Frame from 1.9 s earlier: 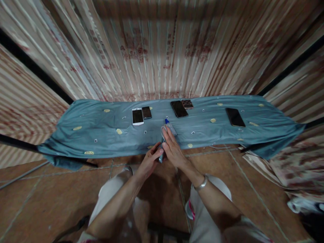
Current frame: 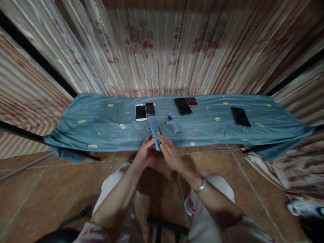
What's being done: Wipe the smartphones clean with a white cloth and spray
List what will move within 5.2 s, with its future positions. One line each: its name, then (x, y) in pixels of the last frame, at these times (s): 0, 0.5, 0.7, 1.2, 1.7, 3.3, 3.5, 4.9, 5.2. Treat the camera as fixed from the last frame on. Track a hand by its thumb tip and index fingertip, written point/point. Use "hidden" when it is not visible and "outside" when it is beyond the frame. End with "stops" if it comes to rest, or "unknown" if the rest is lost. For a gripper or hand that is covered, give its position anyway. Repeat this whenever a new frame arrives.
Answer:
blue smartphone with cracked screen: (154, 133) (150, 132) (151, 135) (154, 135) (166, 144) (166, 143) (162, 141) (161, 148) (156, 150)
white cloth: (158, 137) (155, 143) (157, 143) (164, 142) (163, 135) (161, 139) (158, 142) (150, 154) (147, 160)
left hand: (157, 139)/(158, 135) (155, 137)/(152, 133) (152, 135)/(156, 136) (154, 137)/(156, 135) (170, 153)/(166, 139) unknown
right hand: (160, 145)/(155, 135) (158, 149)/(153, 141) (160, 150)/(154, 142) (166, 146)/(160, 140) (169, 144)/(161, 134) (166, 138)/(163, 137) (162, 142)/(160, 140) (168, 138)/(148, 147) (164, 140)/(145, 153)

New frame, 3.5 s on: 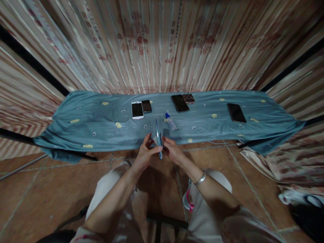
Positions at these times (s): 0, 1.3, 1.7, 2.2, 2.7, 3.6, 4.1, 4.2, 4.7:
blue smartphone with cracked screen: (159, 139) (158, 146) (153, 148) (148, 152) (149, 152) (149, 146) (151, 141) (152, 140) (165, 127)
white cloth: (155, 140) (147, 152) (144, 159) (149, 176) (162, 168) (162, 148) (165, 155) (165, 154) (179, 143)
left hand: (162, 147)/(152, 132) (137, 130)/(157, 132) (135, 131)/(154, 129) (135, 130)/(153, 135) (142, 132)/(156, 136) (136, 128)/(151, 132) (136, 124)/(152, 126) (137, 124)/(153, 125) (141, 122)/(152, 122)
right hand: (159, 140)/(157, 138) (165, 136)/(145, 145) (161, 138)/(142, 152) (159, 147)/(142, 169) (158, 149)/(155, 167) (160, 147)/(158, 153) (165, 145)/(162, 152) (165, 144)/(162, 151) (179, 133)/(177, 137)

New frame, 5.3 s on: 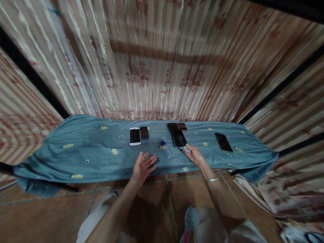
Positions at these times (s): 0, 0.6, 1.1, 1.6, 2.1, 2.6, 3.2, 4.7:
blue smartphone with cracked screen: (179, 138) (177, 135) (176, 133) stops
white cloth: (185, 149) (185, 146) (184, 144) (180, 157) (156, 161) (149, 160) (149, 161) (149, 167)
clear spray bottle with blue cap: (167, 150) (167, 150) (167, 150) (167, 150) (167, 149) (170, 155) (161, 172) (165, 147)
left hand: (142, 152)/(150, 152) (141, 153)/(149, 152) (144, 154)/(150, 153) (160, 166)/(161, 165) (156, 162)/(156, 161) (150, 162)/(149, 160) (151, 162)/(152, 162) (145, 166)/(146, 165)

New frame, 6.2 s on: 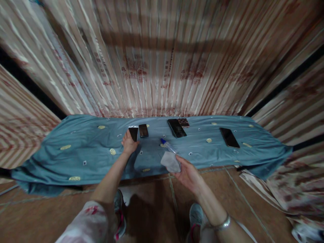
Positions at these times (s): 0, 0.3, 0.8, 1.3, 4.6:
white cloth: (171, 162) (167, 162) (170, 148) (157, 155) (151, 162)
white smartphone: (133, 134) (128, 142) (152, 165) (150, 172) (149, 184)
left hand: (139, 141)/(129, 130) (128, 145)/(125, 138) (156, 179)/(147, 155) (155, 187)/(149, 159) (150, 172)/(157, 182)
right hand: (175, 156)/(172, 155) (173, 155)/(168, 155) (170, 150)/(165, 145) (157, 165)/(154, 152) (154, 169)/(145, 160)

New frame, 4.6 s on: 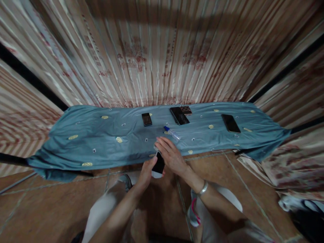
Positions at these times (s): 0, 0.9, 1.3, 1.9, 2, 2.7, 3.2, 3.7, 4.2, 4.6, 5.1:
white cloth: (157, 146) (168, 144) (166, 142) (158, 144) (158, 144) (157, 146) (159, 149) (167, 148) (176, 158) (172, 165) (174, 159)
white smartphone: (159, 163) (161, 161) (157, 156) (155, 153) (154, 152) (154, 149) (154, 147) (161, 147) (170, 162) (170, 170) (165, 165)
left hand: (157, 156)/(163, 164) (157, 157)/(166, 161) (153, 154)/(162, 156) unknown
right hand: (160, 153)/(152, 145) (166, 142)/(165, 143) (166, 138)/(163, 141) (158, 143)/(159, 150) (158, 143)/(159, 150) (158, 146)/(158, 152) (160, 148)/(159, 155) (169, 147)/(166, 153) (175, 160)/(180, 163) (172, 165)/(178, 169) (174, 159)/(180, 164)

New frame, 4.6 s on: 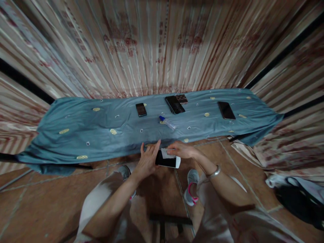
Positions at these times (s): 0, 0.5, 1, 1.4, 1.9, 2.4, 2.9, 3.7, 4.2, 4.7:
white cloth: (167, 153) (169, 147) (165, 138) (164, 137) (162, 136) (161, 134) (160, 131) (164, 134) (161, 149) (165, 138)
white smartphone: (165, 158) (161, 154) (158, 148) (155, 145) (152, 142) (150, 138) (149, 137) (157, 147) (161, 158) (155, 138)
left hand: (157, 162)/(160, 140) (155, 159)/(155, 143) (153, 155)/(150, 142) (151, 153)/(147, 140) (149, 150)/(144, 138) (150, 146)/(144, 137) (151, 145)/(144, 138) (153, 156)/(151, 143) (154, 163)/(158, 149) (144, 137)/(139, 128)
right hand: (167, 153)/(173, 156) (169, 147)/(175, 152) (166, 137)/(170, 144) (164, 136)/(170, 144) (164, 137)/(167, 145) (163, 133)/(162, 142) (160, 132)/(161, 142) (163, 134)/(169, 141) (162, 153)/(171, 154) (163, 136)/(162, 142)

